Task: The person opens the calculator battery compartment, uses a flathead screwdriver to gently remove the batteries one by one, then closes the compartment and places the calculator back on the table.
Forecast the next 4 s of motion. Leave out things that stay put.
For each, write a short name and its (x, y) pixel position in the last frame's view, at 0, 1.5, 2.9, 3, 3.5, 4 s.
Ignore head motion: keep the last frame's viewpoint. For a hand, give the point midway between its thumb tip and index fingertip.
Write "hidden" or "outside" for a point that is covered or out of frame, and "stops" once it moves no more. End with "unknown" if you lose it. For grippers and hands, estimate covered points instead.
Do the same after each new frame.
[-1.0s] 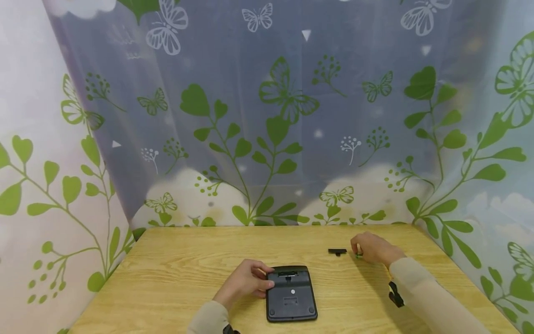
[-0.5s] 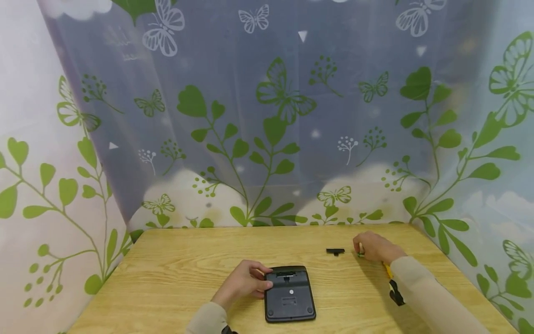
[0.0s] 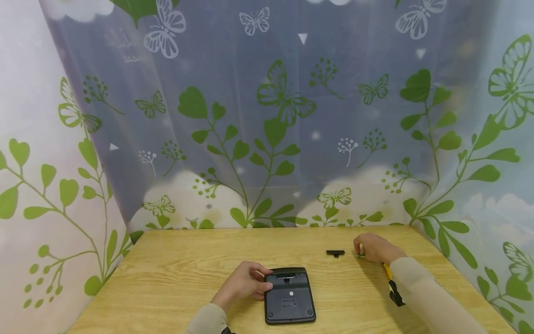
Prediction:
right hand: (358, 248) (356, 248) (334, 245) (331, 245) (327, 250) (326, 252)

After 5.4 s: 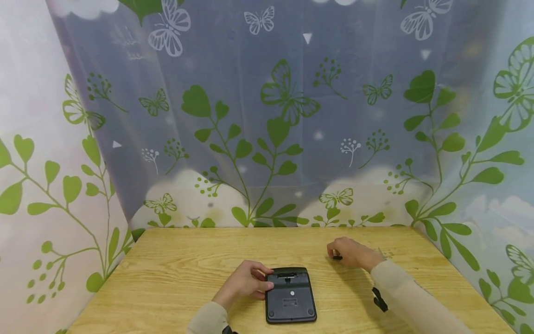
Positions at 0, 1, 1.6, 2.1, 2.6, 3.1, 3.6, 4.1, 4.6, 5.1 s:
black battery cover: (337, 257) (325, 255) (310, 257) (304, 259) (298, 261) (291, 268) (286, 272) (284, 273) stops
right hand: (331, 255) (319, 252) (305, 256) (300, 258) (294, 259) (289, 265) (284, 269) (283, 271) stops

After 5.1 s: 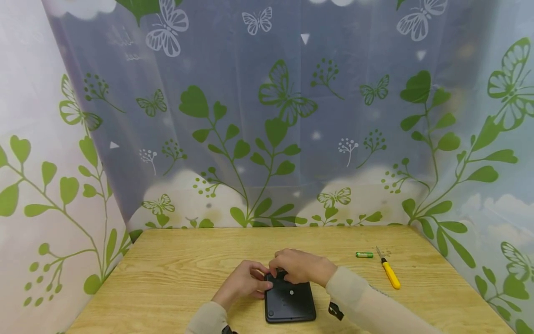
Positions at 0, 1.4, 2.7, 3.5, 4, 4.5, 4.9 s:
right hand: (280, 272) (282, 275) (282, 273) (282, 274) (282, 273) (281, 271) (286, 260)

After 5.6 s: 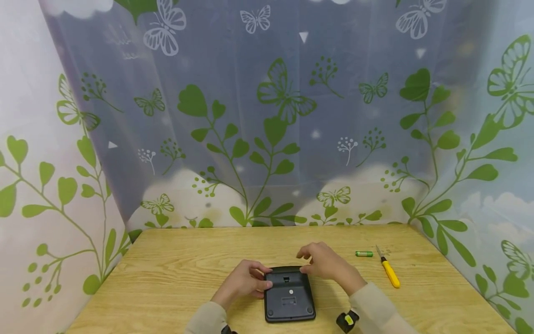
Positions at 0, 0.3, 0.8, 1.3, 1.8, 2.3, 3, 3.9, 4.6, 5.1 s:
black calculator: (289, 294) (289, 294) (289, 294) (289, 295) (289, 294) (289, 293) (289, 293) (284, 282) (282, 278) (281, 277)
left hand: (272, 274) (272, 273) (273, 274) (273, 273) (272, 273) (270, 269) (269, 282) (274, 269) (272, 262) (274, 261)
right hand: (296, 260) (300, 263) (303, 267) (301, 271) (298, 272) (298, 272) (299, 272) (299, 269) (299, 262) (297, 250)

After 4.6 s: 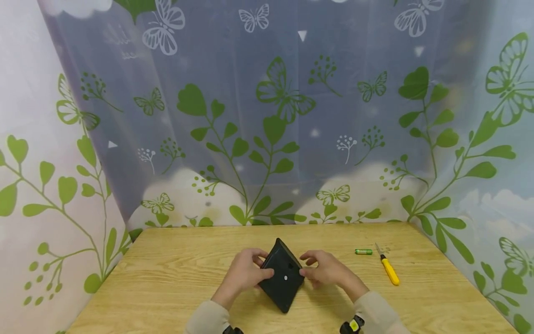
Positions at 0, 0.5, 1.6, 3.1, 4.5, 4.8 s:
black calculator: (282, 276) (281, 275) (286, 268) (293, 268) (286, 279) (287, 280)
left hand: (272, 260) (274, 259) (282, 265) (293, 272) (269, 255) (266, 262)
right hand: (298, 260) (297, 248) (290, 245) (295, 250) (299, 253) (299, 254)

